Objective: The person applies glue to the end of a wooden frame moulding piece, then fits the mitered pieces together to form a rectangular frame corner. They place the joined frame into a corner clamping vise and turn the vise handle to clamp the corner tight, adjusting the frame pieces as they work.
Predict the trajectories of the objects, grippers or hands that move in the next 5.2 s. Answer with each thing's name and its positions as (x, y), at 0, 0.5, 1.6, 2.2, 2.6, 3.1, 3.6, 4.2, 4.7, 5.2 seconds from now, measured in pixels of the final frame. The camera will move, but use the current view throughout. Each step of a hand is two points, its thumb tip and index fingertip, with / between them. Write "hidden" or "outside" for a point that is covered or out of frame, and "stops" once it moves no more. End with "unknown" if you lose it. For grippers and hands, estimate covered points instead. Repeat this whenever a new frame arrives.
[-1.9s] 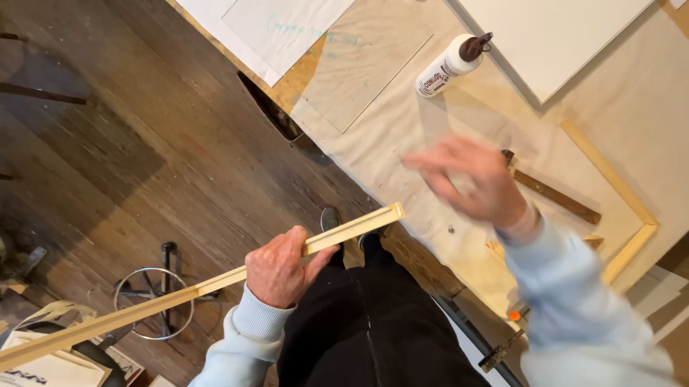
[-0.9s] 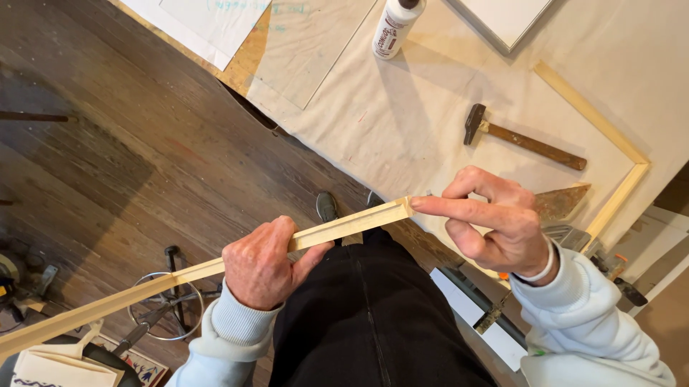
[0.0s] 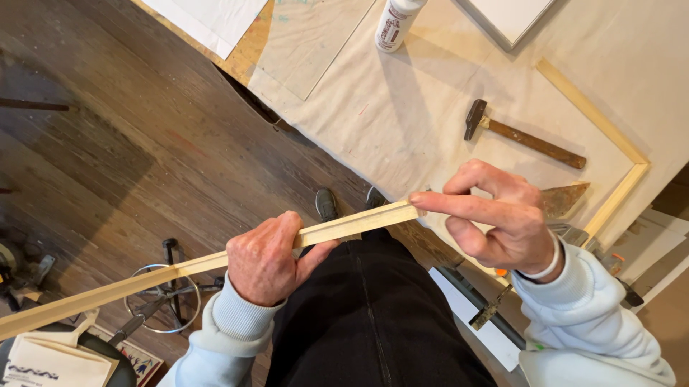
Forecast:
right hand: (456, 210)/(424, 196) (458, 211)/(427, 194) (459, 210)/(428, 196) (472, 227)/(437, 213) (470, 226)/(437, 201) (477, 237)/(443, 205) (471, 236)/(431, 196) (463, 235)/(423, 195) (473, 240)/(428, 191) (475, 238)/(435, 191)

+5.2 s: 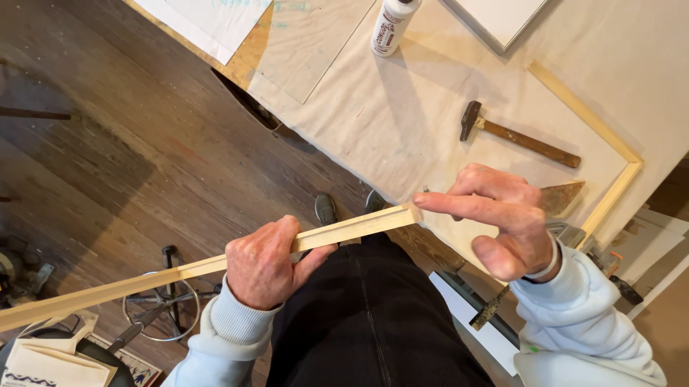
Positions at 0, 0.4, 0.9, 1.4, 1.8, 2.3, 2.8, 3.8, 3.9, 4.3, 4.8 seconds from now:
L-shaped wooden frame half: (178, 273) (178, 269) (180, 268) (176, 267) (189, 254) (311, 273) (319, 208) (370, 142) (376, 142) stops
left hand: (334, 243)/(288, 246) (333, 241)/(286, 243) (334, 243)/(287, 244) (331, 240)/(284, 242) (304, 224)/(264, 229) outside/(132, 384) (168, 268)/(191, 232) (393, 144)/(384, 119) (396, 147)/(393, 131) (391, 152)/(391, 138) (390, 151)/(389, 138)
right hand: (473, 239)/(432, 194) (485, 235)/(439, 190) (484, 255)/(435, 205) (517, 265)/(447, 209) (506, 172)/(464, 152) (384, 170)/(371, 122) (412, 117)/(427, 55) (413, 151)/(438, 78) (414, 150)/(441, 78) (466, 153)/(478, 107) (493, 170)/(464, 143)

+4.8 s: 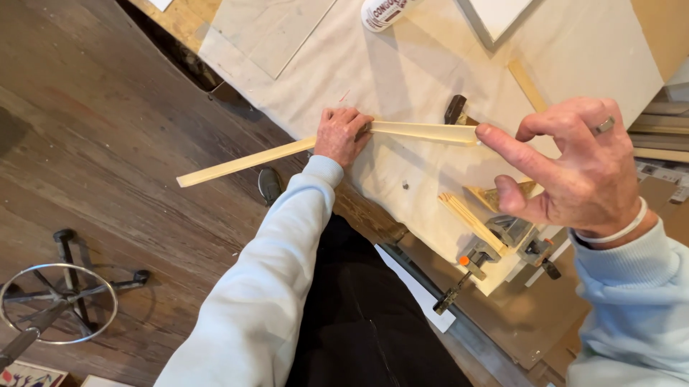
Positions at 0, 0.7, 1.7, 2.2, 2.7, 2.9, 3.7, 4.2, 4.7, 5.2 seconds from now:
right hand: (506, 167)/(483, 134) (507, 171)/(480, 133) (521, 164)/(489, 121) (519, 175)/(478, 136) (516, 186)/(482, 146) (512, 176)/(478, 130) (501, 180)/(472, 138) (484, 199)/(455, 151) (480, 197)/(457, 146) (497, 186)/(483, 129)

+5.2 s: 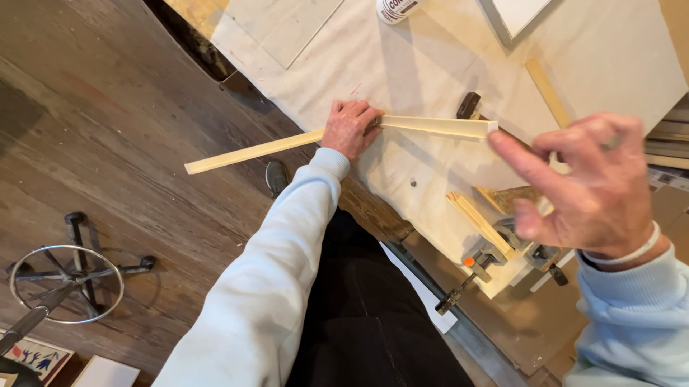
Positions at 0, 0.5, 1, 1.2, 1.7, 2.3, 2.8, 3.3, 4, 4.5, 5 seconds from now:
L-shaped wooden frame half: (367, 125) (373, 126) (381, 130) (378, 128) (363, 133) (459, 79) (455, 21) (391, 101) (387, 110) (406, 102) (416, 101)
wooden-handled hammer: (506, 133) (506, 133) (506, 133) (506, 133) (506, 133) (506, 133) (506, 133) (506, 133) (629, 41) hidden hidden
left hand: (379, 131)/(379, 118) (382, 134)/(384, 120) (392, 131)/(400, 114) (390, 129)/(391, 114) (364, 130)/(370, 114) (406, 111)/(400, 86) (454, 70)/(445, 66) (399, 111)/(396, 112) (387, 120)/(386, 121) (406, 114)/(403, 118) (413, 112)/(406, 114)
right hand: (519, 190)/(506, 131) (552, 183)/(549, 119) (376, 224)/(380, 208) (374, 212)/(387, 191) (367, 221)/(374, 196) (405, 218)/(403, 223) (530, 291)/(497, 300) (550, 165)/(585, 132) (688, 85)/outside unknown

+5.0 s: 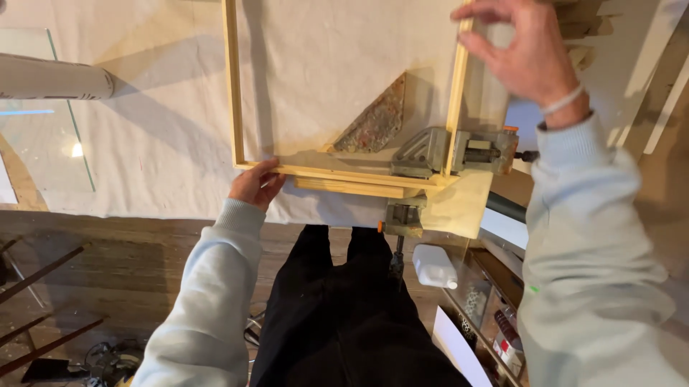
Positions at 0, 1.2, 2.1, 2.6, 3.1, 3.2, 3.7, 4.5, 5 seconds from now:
L-shaped wooden frame half: (239, 164) (239, 154) (239, 154) (239, 154) (239, 154) (236, 150) (233, 151) stops
L-shaped wooden frame half: hidden (450, 51) (425, 39) (427, 37) (453, 38) (448, 39) (454, 43) (455, 40) (451, 36)
paint-stained triangular block: (376, 124) (378, 100) (403, 119) (406, 116) (413, 122) stops
short wooden spacer strip: (351, 188) (351, 188) (351, 188) (351, 188) (351, 188) (358, 166) stops
left hand: (271, 158)/(273, 161) (362, 113)/(369, 87) (394, 124)/(402, 96) (398, 122)/(406, 93) (380, 155)/(386, 109) (351, 179)/(365, 134) (330, 170)/(354, 144) stops

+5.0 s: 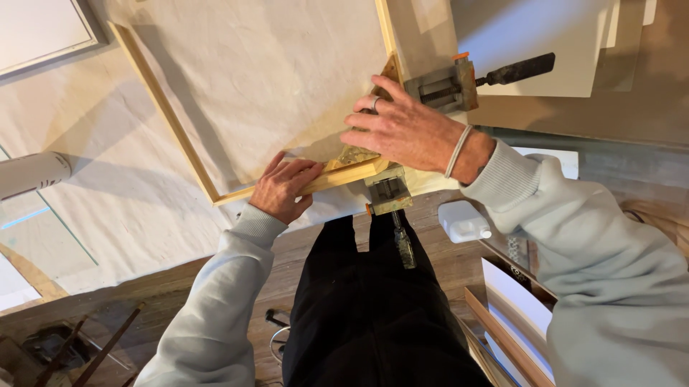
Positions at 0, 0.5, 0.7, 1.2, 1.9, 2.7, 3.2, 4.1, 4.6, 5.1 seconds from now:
L-shaped wooden frame half: (216, 201) (218, 197) (217, 194) (208, 198) (204, 202) (202, 200) (204, 198) (201, 224) (194, 210) (194, 203)
paint-stained triangular block: (366, 131) (377, 119) (377, 119) (377, 119) (371, 118) (371, 116) (370, 114) (369, 148) (370, 144) (371, 138)
short wooden spacer strip: (339, 175) (346, 177) (345, 176) (348, 171) (353, 173) (350, 173) (352, 169) (358, 208) (354, 206) (346, 203)
black vise screw handle: (405, 248) (405, 248) (405, 248) (392, 251) (393, 257) (391, 257) (389, 247) (373, 284) stops
left hand: (308, 195)/(321, 164) (309, 192)/(320, 172) (310, 193)/(323, 180) (341, 189)/(366, 170) (374, 185)/(387, 170) (374, 183)/(386, 170) (375, 180)/(386, 170) (387, 219)/(398, 175) (383, 218)/(393, 182) (384, 216)/(392, 180)
right hand: (373, 135)/(348, 130) (453, 136)/(459, 106) (439, 206)/(443, 186) (381, 256)/(397, 232) (381, 259)/(398, 243) (384, 263)/(398, 247) (390, 248)/(388, 236) (398, 55)/(393, 4) outside unknown

